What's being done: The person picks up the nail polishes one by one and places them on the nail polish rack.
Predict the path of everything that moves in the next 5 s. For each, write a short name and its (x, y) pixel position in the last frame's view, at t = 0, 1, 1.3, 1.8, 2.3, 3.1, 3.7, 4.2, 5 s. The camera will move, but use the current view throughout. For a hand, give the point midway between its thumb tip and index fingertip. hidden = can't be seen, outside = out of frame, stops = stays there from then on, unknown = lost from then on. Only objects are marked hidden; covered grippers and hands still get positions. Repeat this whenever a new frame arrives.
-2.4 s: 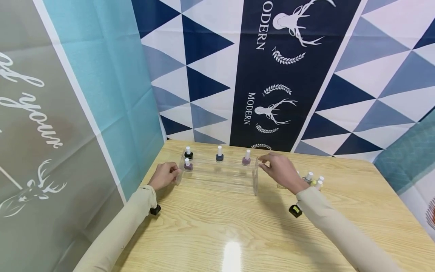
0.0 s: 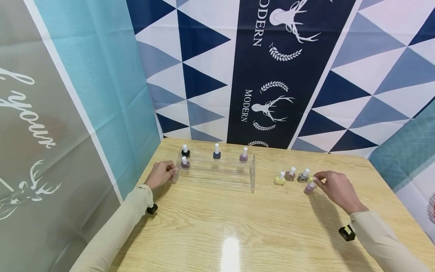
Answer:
mauve pink nail polish bottle: (310, 188) (307, 187) (306, 186) (303, 185) (300, 185) (298, 184) (295, 183) (292, 183) (286, 179)
right hand: (321, 180) (320, 180) (319, 180) (315, 180) (313, 180) (309, 179) (307, 177) (304, 176) (298, 175)

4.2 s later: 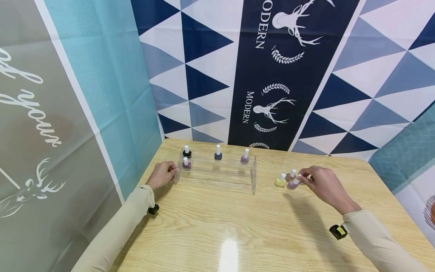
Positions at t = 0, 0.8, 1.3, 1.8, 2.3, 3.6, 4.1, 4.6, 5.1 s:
mauve pink nail polish bottle: (293, 184) (287, 181) (283, 179) (276, 177) (271, 174) (258, 171) (253, 170) (248, 167) (243, 165)
right hand: (305, 178) (299, 176) (295, 174) (288, 170) (282, 168) (269, 165) (263, 163) (257, 160) (252, 160)

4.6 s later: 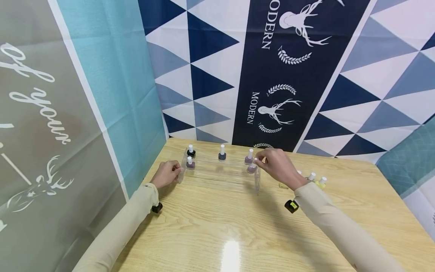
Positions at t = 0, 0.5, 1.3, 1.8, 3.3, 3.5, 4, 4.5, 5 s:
mauve pink nail polish bottle: (252, 168) (247, 165) (237, 163) (231, 164) (222, 167) stops
right hand: (262, 161) (256, 160) (246, 158) (239, 159) (228, 161) (228, 161) (228, 160) (238, 158) (258, 161)

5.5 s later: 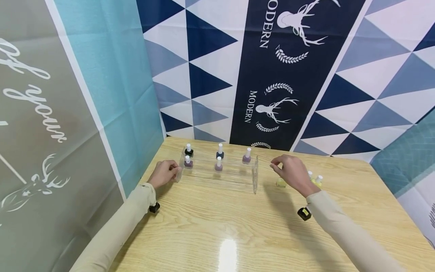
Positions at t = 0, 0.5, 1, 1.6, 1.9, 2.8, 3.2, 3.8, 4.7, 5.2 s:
pale yellow nail polish bottle: (281, 182) (281, 182) (282, 182) (283, 181) (283, 181) (283, 180) (282, 179) (281, 178) (277, 176) (271, 174)
right hand: (279, 165) (294, 173) (293, 176) (292, 175) (292, 175) (293, 175) (292, 174) (291, 173) (287, 172) (281, 169)

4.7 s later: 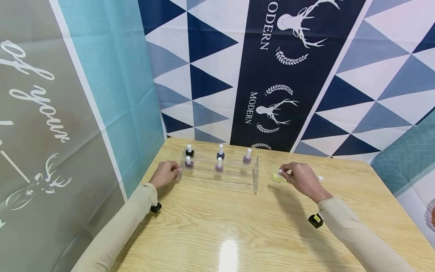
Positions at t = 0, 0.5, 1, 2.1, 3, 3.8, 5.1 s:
pale yellow nail polish bottle: (277, 177) (271, 174) (268, 173) (261, 170) (255, 168) (252, 168) (247, 170)
right hand: (287, 173) (281, 170) (278, 169) (271, 166) (264, 163) (260, 163) (256, 164)

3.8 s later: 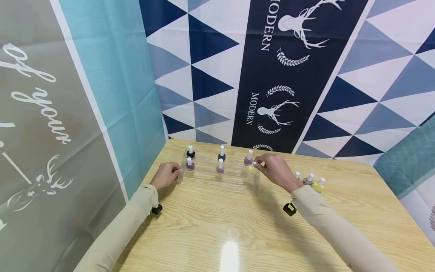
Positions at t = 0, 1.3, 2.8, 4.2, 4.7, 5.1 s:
right hand: (261, 164) (257, 166) (255, 169) (280, 169) (302, 173) (317, 175)

